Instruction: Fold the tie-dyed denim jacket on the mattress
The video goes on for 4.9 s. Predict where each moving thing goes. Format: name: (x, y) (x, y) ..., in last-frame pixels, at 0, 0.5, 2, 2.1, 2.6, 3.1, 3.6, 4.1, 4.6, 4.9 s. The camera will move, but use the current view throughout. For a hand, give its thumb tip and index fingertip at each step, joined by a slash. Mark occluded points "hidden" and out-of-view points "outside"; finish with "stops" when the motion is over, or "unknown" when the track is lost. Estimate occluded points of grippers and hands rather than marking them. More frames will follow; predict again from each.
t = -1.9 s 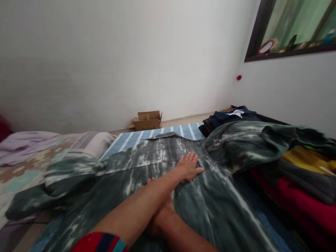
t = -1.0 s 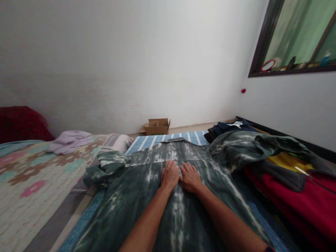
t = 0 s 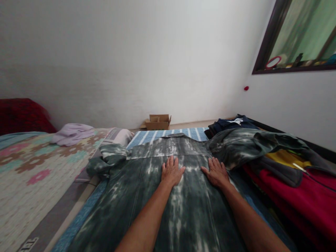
left hand: (184, 167)/(177, 159) (184, 166)/(177, 158) (208, 161)/(207, 154) (208, 161)/(207, 153) (211, 160)/(207, 153) (216, 177)/(211, 166) unknown
right hand: (202, 167)/(209, 159) (202, 166)/(210, 159) (209, 162)/(209, 159) (209, 162)/(209, 160) (211, 176)/(217, 168) (215, 185)/(221, 175) (219, 202)/(226, 186) (223, 201)/(229, 188) (224, 206)/(230, 190) (225, 208)/(231, 192)

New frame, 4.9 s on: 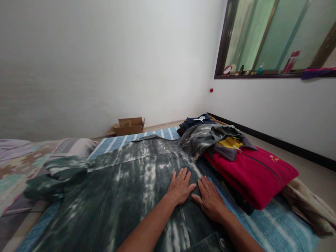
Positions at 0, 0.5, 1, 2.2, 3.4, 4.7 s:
green tie-dyed denim jacket: (140, 187) (140, 187) (139, 185) (143, 190) (135, 191) (132, 196)
right hand: (192, 196)/(197, 181) (209, 143)/(213, 143) (215, 137)/(217, 137) (199, 182)/(197, 172) (169, 213)/(160, 205) (163, 218)/(159, 214)

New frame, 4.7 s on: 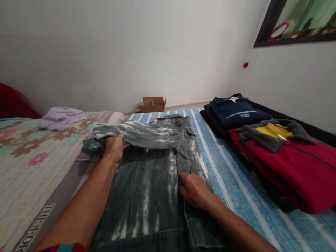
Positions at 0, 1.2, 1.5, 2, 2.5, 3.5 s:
green tie-dyed denim jacket: (156, 162) (156, 170) (157, 174) (153, 181) stops
left hand: (126, 133)/(125, 131) (177, 205)/(182, 196) (184, 224)/(187, 197) (186, 224)/(186, 199) (185, 221)/(185, 200) (178, 220)/(185, 201)
right hand: (186, 186)/(182, 182) (200, 193)/(192, 195) (203, 205)/(194, 204) (195, 237)/(188, 223) outside/(191, 215) (188, 239)/(187, 216)

